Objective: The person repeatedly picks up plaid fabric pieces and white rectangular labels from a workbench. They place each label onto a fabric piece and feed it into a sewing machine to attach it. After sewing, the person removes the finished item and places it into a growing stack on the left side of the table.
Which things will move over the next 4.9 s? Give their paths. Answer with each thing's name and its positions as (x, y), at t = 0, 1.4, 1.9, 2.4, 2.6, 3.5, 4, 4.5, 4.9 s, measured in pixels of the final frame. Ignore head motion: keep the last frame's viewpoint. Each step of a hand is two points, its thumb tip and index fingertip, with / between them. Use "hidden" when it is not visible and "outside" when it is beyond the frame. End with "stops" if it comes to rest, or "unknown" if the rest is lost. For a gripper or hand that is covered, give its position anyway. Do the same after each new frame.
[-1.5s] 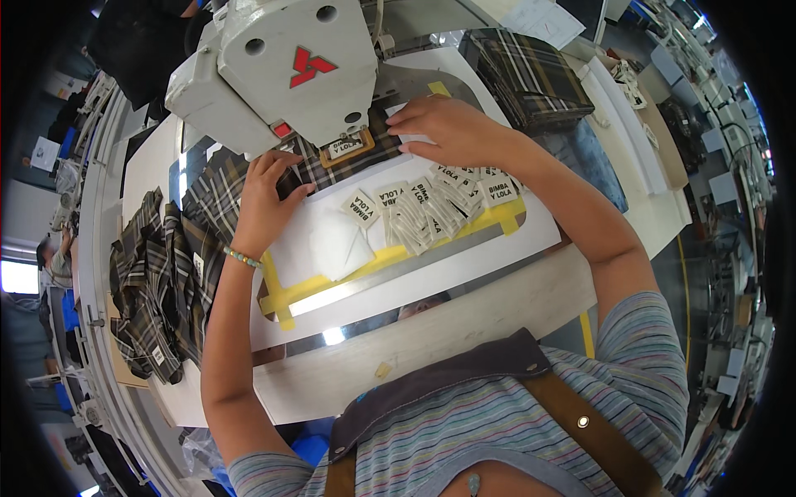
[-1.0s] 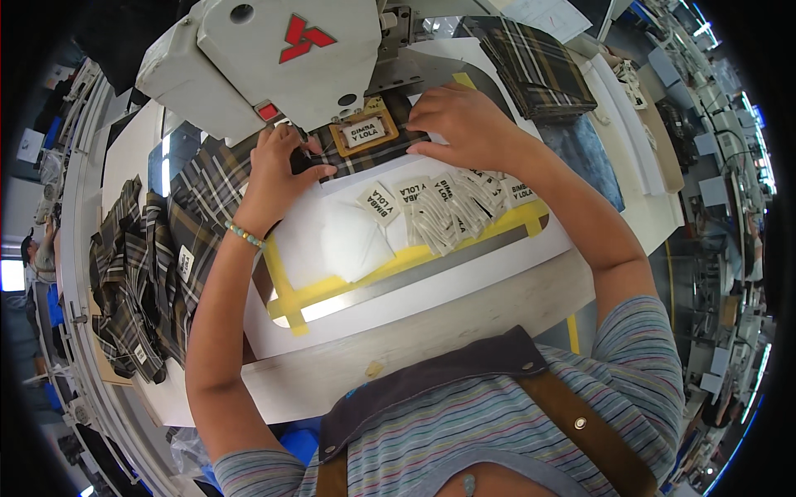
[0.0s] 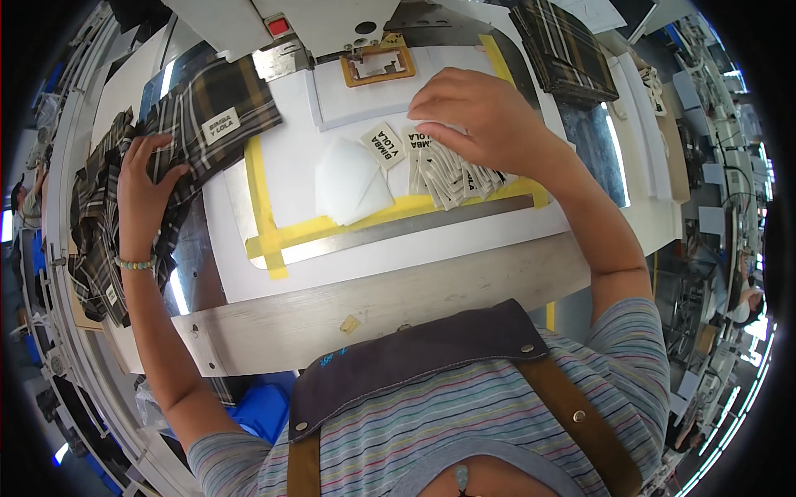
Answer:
thin white backing sheet: hidden (340, 185) (375, 158) (370, 168) (375, 173) (420, 74) (391, 77) stops
left hand: (179, 162)/(170, 141) (371, 101)/(377, 96) (355, 110)/(374, 104) (339, 90)/(348, 87) (336, 88)/(346, 87) (392, 160)/(396, 105) (391, 158)/(383, 98) (396, 152)/(383, 86) (395, 154)/(384, 89)
right hand: (425, 129)/(418, 116) (377, 166)/(377, 163) (391, 118)/(389, 111) (375, 160)/(363, 145) (379, 154)/(375, 147) (434, 67)/(420, 51) (410, 119)/(400, 83) (406, 123)/(400, 82) (387, 138)/(406, 79)

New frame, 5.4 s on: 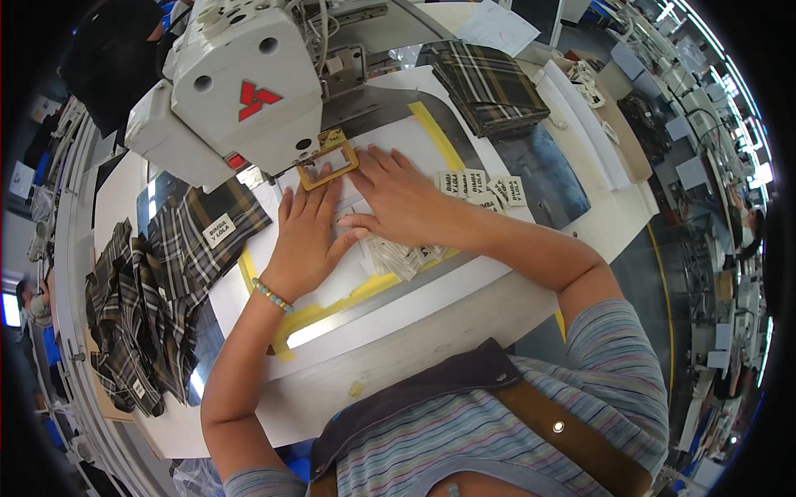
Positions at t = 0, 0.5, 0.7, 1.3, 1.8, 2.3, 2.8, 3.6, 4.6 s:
plaid fabric piece: hidden (480, 78) (479, 82) (417, 112) (426, 140) (337, 163) (332, 177) stops
left hand: (363, 232)/(335, 177) (370, 263)/(349, 203) (393, 277)/(381, 215) (385, 182)/(395, 147) (385, 182)/(388, 178) (311, 227)/(316, 215) (312, 251)/(309, 215) (297, 247)/(293, 224) (300, 249)/(296, 225)
right hand: (348, 219)/(355, 167) (489, 102)/(485, 94) (494, 103)/(492, 101) (412, 159)/(407, 153) (463, 182)/(457, 177) (393, 180)/(387, 177) (402, 190)/(384, 168) (407, 194)/(386, 172) (463, 142)/(449, 126)

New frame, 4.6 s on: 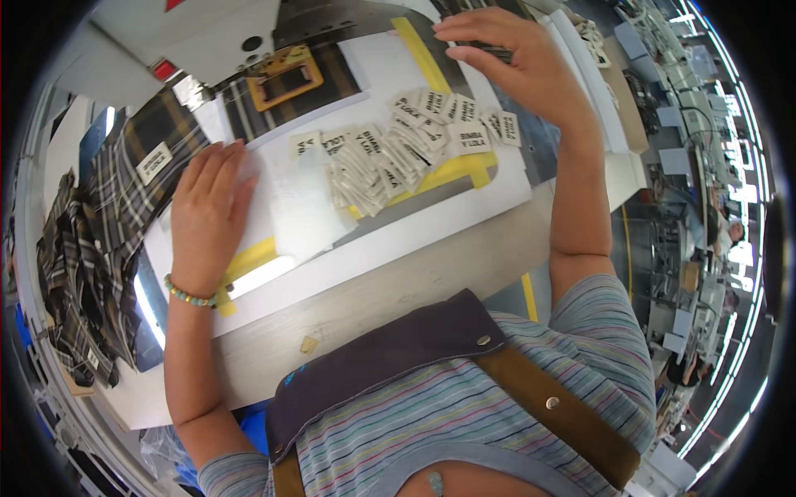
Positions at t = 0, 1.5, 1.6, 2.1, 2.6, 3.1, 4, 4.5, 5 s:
white Bimba y Lola label: hidden (317, 97) (302, 61) (271, 68) (269, 71) (265, 72) (244, 81) (255, 80) (263, 80)
left hand: (244, 179)/(240, 149) (292, 147)/(289, 139) (267, 133)/(265, 122) (270, 137)/(271, 118) (272, 138)/(271, 117) (278, 140)/(278, 96) (279, 139)/(272, 96) (255, 141)/(248, 105) (254, 140)/(248, 105)
right hand: (456, 60)/(440, 41) (344, 100)/(344, 94) (331, 69)/(331, 66) (293, 70)/(300, 65) (294, 67)/(300, 64) (292, 72)/(294, 66) (318, 93)/(295, 90) (317, 93)/(285, 93) (318, 91)/(283, 93)

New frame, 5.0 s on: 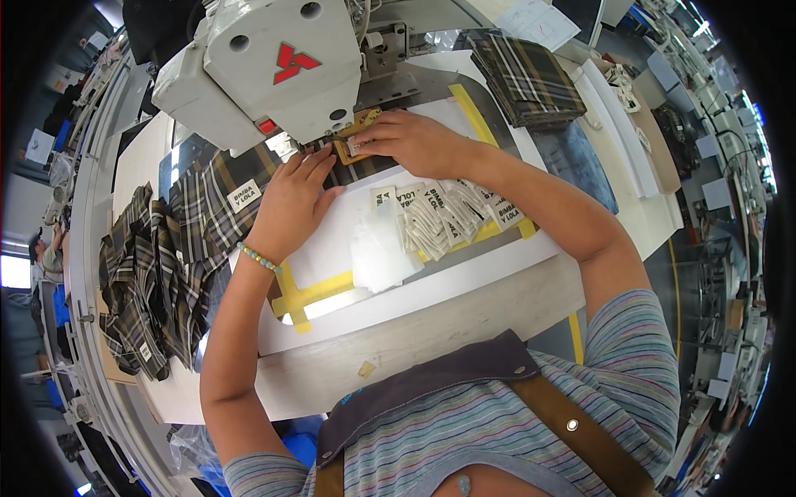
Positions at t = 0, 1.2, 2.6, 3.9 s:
left hand: (335, 190)/(329, 158) (293, 197)/(295, 170) (337, 189)/(341, 157) (298, 182)/(286, 155)
right hand: (389, 151)/(359, 151) (410, 118)/(387, 112) (447, 99)/(433, 94) (473, 417)/(441, 442)

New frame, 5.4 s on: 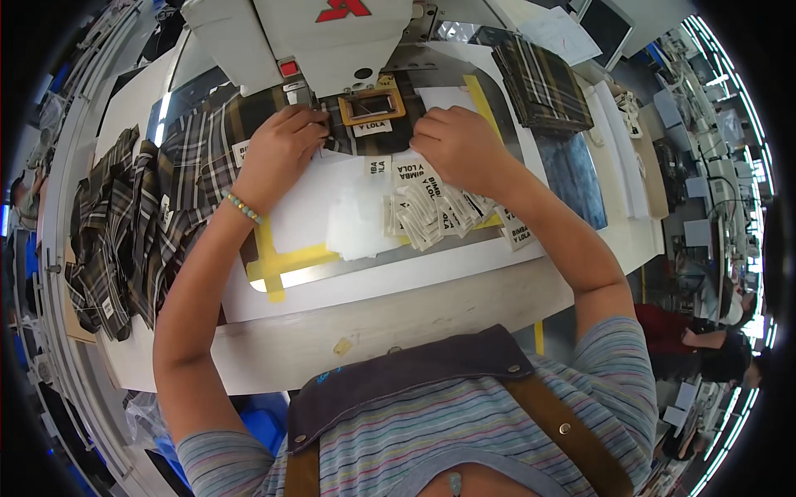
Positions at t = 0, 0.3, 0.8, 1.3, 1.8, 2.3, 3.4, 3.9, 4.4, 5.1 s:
plaid fabric piece: (371, 124) (320, 132) (258, 133) (257, 134) (250, 129) stops
white Bimba y Lola label: (372, 125) (312, 140) (252, 141) stops
thin white backing sheet: hidden hidden (360, 218) (373, 196) (369, 163) (386, 161) (381, 118) (380, 115) (394, 117) (394, 119)
left hand: (309, 143)/(325, 121) (251, 160)/(260, 150) (231, 148)/(242, 125) (299, 148)/(287, 117) (367, 135)/(365, 126) (375, 165)/(372, 147) (377, 185)/(371, 139) (385, 185)/(374, 129) (386, 176)/(369, 123) (407, 207)/(429, 168)
right hand: (425, 152)/(418, 144) (431, 167)/(431, 156) (415, 169)/(417, 159) (382, 179)/(379, 170) (380, 162)/(377, 153) (401, 143)/(397, 140) (401, 158)/(389, 124) (392, 158)/(386, 124) (465, 106)/(465, 94) (546, 82)/(547, 81)

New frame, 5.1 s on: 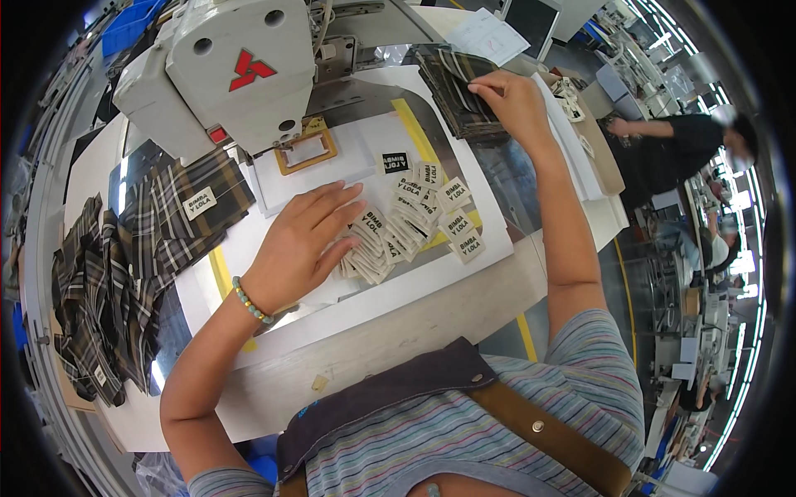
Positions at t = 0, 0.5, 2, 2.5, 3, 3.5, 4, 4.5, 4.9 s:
plaid fabric piece: (463, 87) (393, 122) (308, 159) stops
white Bimba y Lola label with black back: (394, 162) (394, 162) (394, 162) (394, 162) (394, 162) (394, 162) (390, 166) (305, 188) (314, 193)
left hand: (350, 244)/(364, 202) (352, 173)/(364, 139) (264, 235)/(267, 202) (267, 236)/(272, 211) (269, 239)/(272, 208) (277, 228)/(283, 201) (317, 195)/(326, 184) (310, 192)/(322, 193) (318, 203)/(310, 211)
right hand: (472, 89)/(473, 88) (375, 175)/(370, 165) (370, 184)/(365, 156) (373, 193)/(364, 170) (412, 140)/(407, 128) (390, 142)/(393, 134) (384, 152)/(382, 147) (339, 215)/(327, 210) (320, 197)/(312, 170)

